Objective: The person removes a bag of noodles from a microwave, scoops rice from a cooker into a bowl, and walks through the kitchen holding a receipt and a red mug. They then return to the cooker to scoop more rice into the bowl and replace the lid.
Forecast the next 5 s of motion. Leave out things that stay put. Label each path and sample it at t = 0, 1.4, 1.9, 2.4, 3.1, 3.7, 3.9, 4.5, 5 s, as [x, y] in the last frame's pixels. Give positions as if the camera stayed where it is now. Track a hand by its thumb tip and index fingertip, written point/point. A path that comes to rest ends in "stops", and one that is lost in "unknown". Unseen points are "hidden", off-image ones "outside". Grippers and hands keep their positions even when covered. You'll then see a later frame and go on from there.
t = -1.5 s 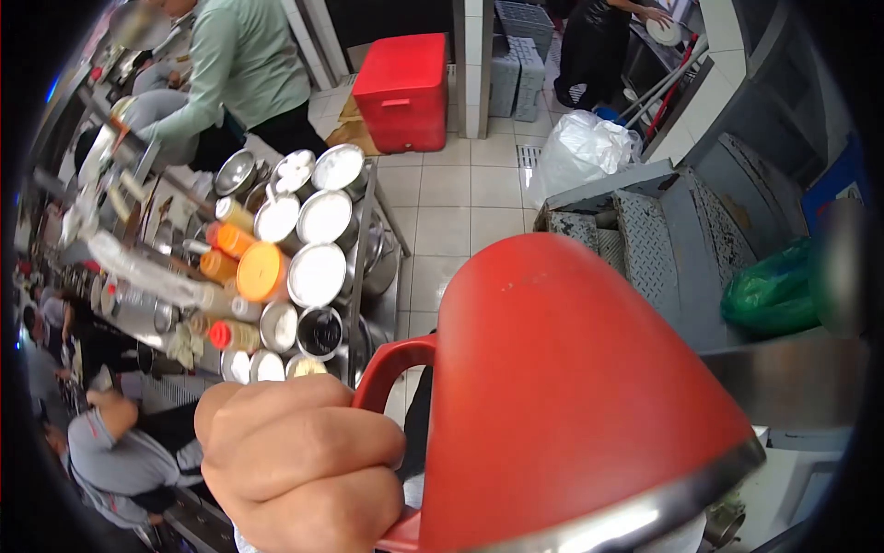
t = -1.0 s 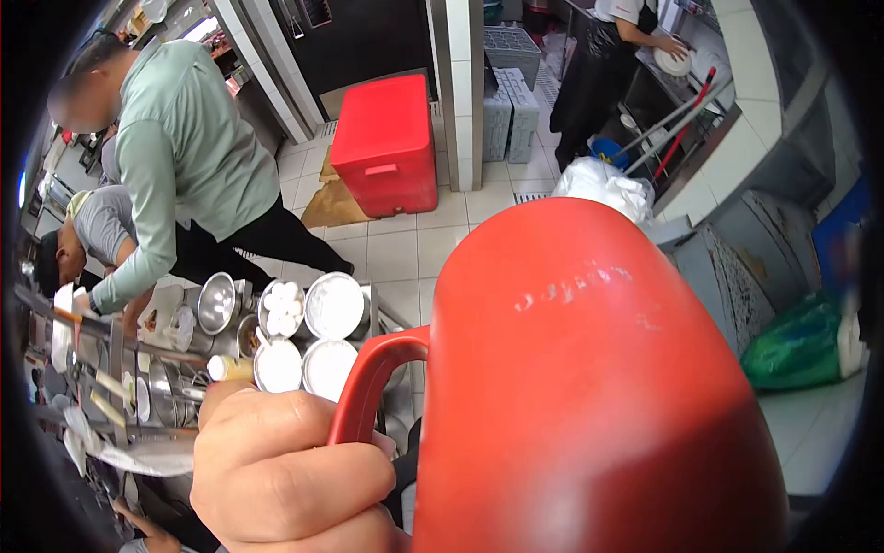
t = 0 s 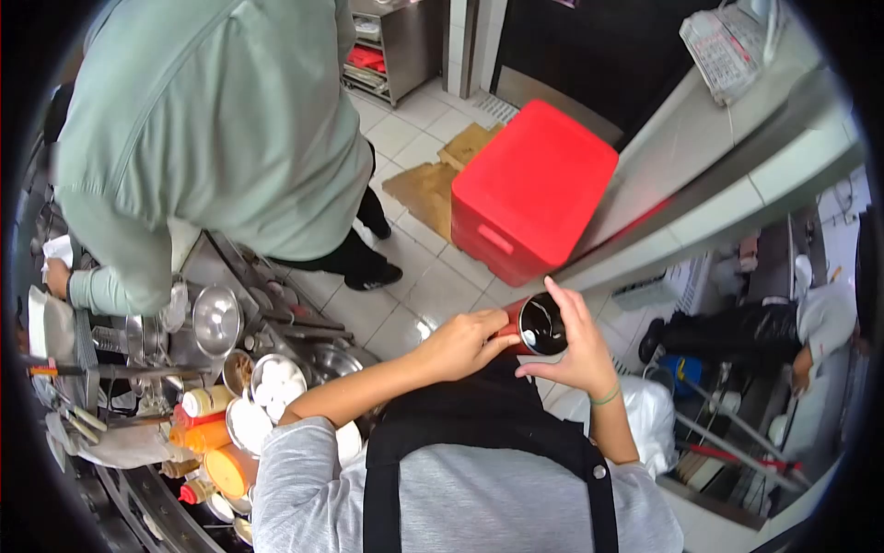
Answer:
red mug with steel rim: [533, 326] [376, 7] [325, 5] [267, 10] [203, 25] [204, 18] [211, 13] [236, 0] outside
left hand: [514, 341]/[502, 335] [375, 88]/[366, 89] [329, 85]/[324, 93] [248, 47]/[243, 52] [198, 105]/[197, 111] [189, 76]/[187, 80] [196, 90]/[194, 96] [220, 28]/[220, 30] outside
right hand: [522, 370]/[555, 282] [380, 22]/[373, 4] [332, 15]/[320, 7] [272, 17]/[267, 12] [206, 31]/[203, 26] [204, 23]/[208, 16] [210, 18]/[215, 11] [235, 5]/outside [242, 4]/outside

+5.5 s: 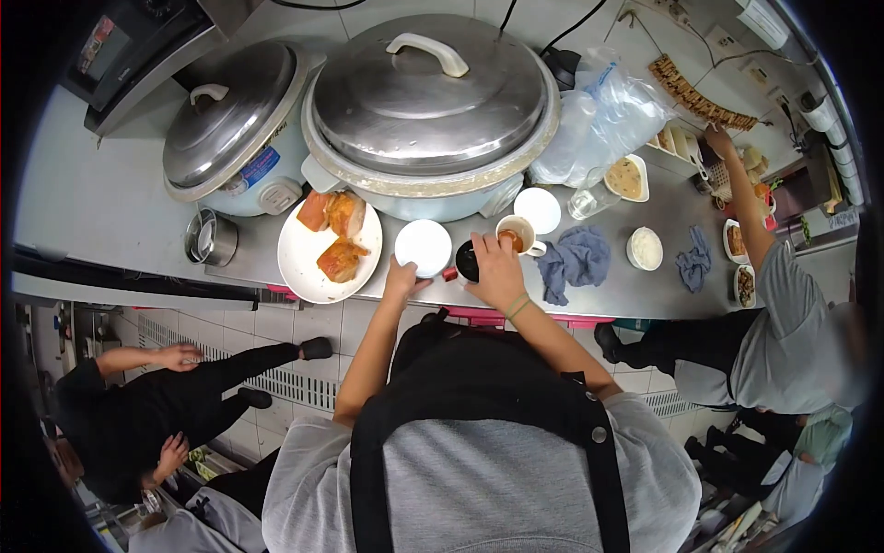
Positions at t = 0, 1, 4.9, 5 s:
red mug with steel rim: [470, 261] [472, 241] stops
steel rice cooker lid with white handle: [228, 113] [228, 113] hidden [387, 65]
small white bowl: [423, 247] [401, 248] stops
left hand: [415, 263]/[405, 254] [421, 292]/[434, 290] unknown
right hand: [471, 285]/[474, 237] [486, 276]/[491, 270] unknown

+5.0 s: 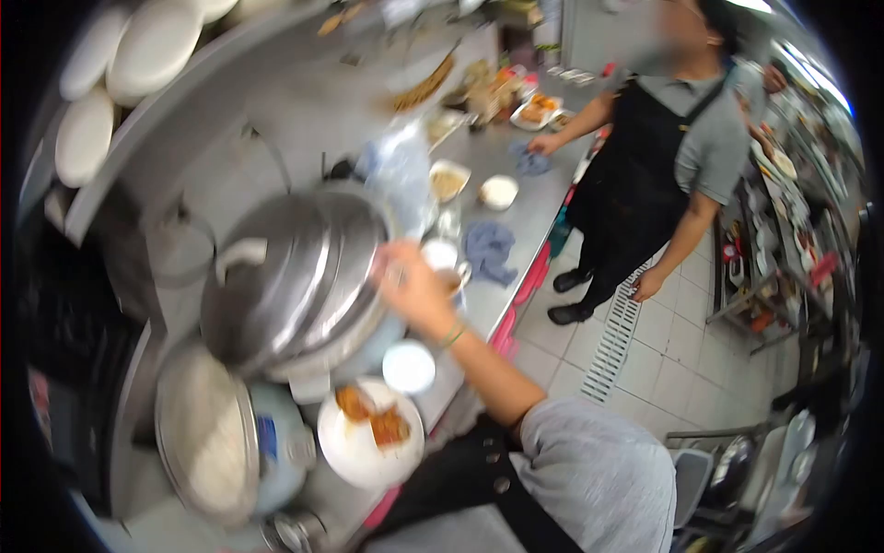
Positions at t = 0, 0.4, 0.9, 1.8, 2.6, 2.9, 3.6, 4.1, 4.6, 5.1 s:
small white bowl: [409, 368] [409, 368] [405, 369] [352, 543] outside outside outside outside outside outside
white plastic rice paddle: hidden [292, 535] [292, 535] [292, 535] [215, 547] [184, 468] [184, 440] [178, 405] [176, 441] [227, 477]
left hand: [212, 548]/[200, 552] [389, 440]/[384, 429] [414, 394]/[417, 390] outside/[332, 532] outside outside outside outside outside outside
right hand: [375, 271]/[381, 257] [497, 184]/[506, 136] [420, 365]/[449, 377] [308, 516]/[314, 507] [235, 535]/[218, 531] [183, 457]/[187, 447] [186, 432]/[189, 415] [176, 399]/[183, 385] [174, 432]/[183, 416] [221, 463]/[225, 443]

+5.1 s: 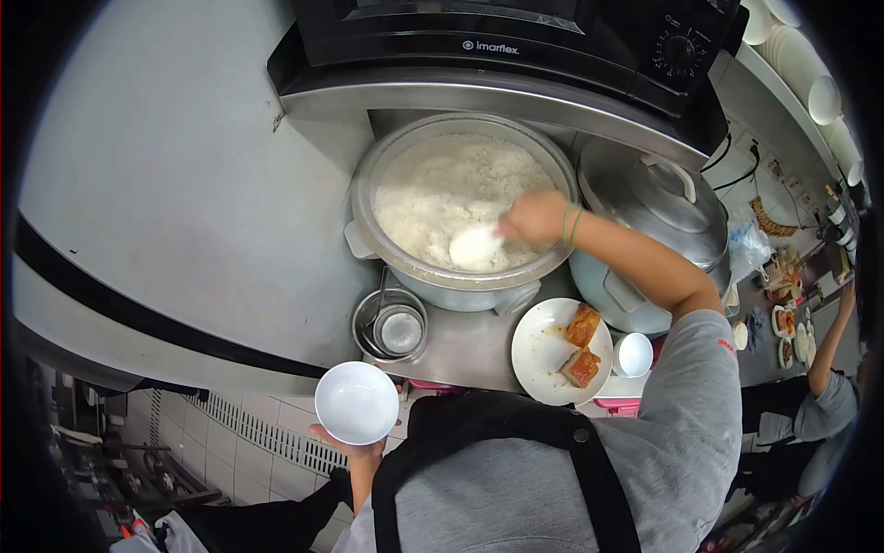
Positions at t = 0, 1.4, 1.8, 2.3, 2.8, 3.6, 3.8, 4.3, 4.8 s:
small white bowl: [356, 402] [476, 174] [434, 170] [397, 185] [446, 201] [447, 177] [447, 181] [444, 195] [439, 183]
white plastic rice paddle: [478, 245] [488, 150] [507, 160] [504, 248] [504, 173] [502, 142] [492, 143] [465, 176] [483, 167]
left hand: [302, 428]/[347, 371] [450, 149]/[457, 164] [395, 145]/[427, 153] [354, 164]/[389, 165] [418, 164]/[444, 181] [407, 156]/[440, 158] [408, 158]/[452, 161] [406, 166]/[449, 173] [408, 169]/[423, 165]
right hand: [504, 235]/[521, 230] [526, 190]/[523, 189] [545, 164]/[540, 159] [518, 244]/[519, 245] [529, 168]/[540, 180] [544, 178]/[531, 152] [522, 177]/[514, 165] [514, 199]/[494, 179] [497, 217]/[485, 211]

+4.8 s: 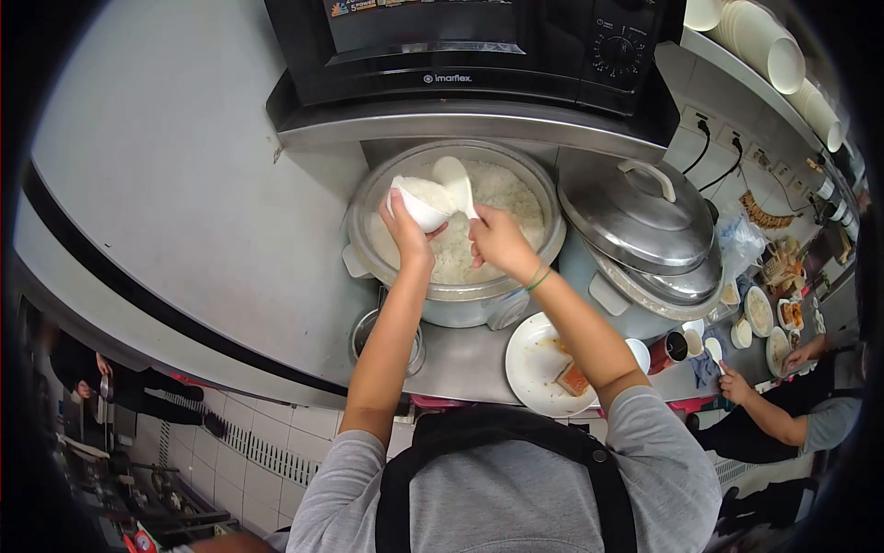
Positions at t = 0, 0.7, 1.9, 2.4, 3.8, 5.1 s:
small white bowl: [420, 203] [386, 208] [431, 210] [421, 209] [431, 223] [428, 227]
white plastic rice paddle: [456, 185] [470, 264] [440, 181] [446, 189] [465, 186] [452, 183]
left hand: [390, 192]/[406, 188] [343, 196]/[377, 192] [396, 185]/[431, 190] [389, 191]/[436, 190] [398, 204]/[454, 203] [385, 210]/[432, 208]
right hand: [472, 230]/[462, 226] [495, 252]/[496, 252] [491, 204]/[475, 180] [483, 217]/[473, 193] [512, 201]/[486, 195] [509, 210]/[479, 193]

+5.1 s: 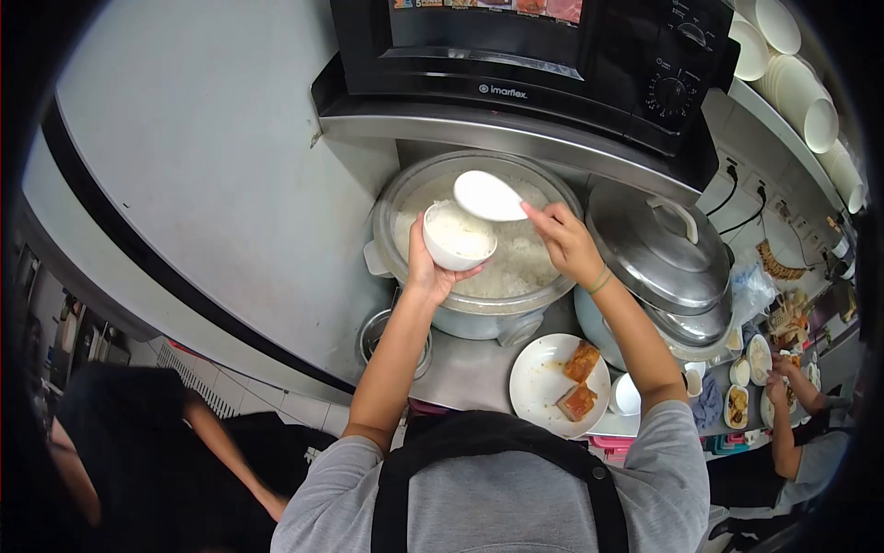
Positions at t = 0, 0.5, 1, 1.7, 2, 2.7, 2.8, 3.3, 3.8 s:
small white bowl: [459, 236] [453, 240] [452, 250] [434, 248] [425, 243] [423, 252] [421, 252] [430, 257] [455, 280]
white plastic rice paddle: [492, 196] [489, 201] [477, 225] [495, 204] [475, 214] [474, 227] [472, 232] [465, 239] [524, 235]
left hand: [419, 213]/[465, 218] [408, 227]/[441, 213] [411, 227]/[448, 219] [398, 236]/[448, 227] [381, 246]/[417, 221] [387, 241]/[431, 224] [386, 240]/[433, 226] [386, 242]/[436, 230] [401, 276]/[431, 249]
right hand: [542, 231]/[518, 211] [535, 246]/[521, 210] [533, 256]/[513, 227] [529, 251]/[522, 225] [515, 265]/[508, 238] [521, 263]/[507, 237] [525, 259]/[513, 232] [527, 267]/[507, 237] [538, 285]/[537, 259]

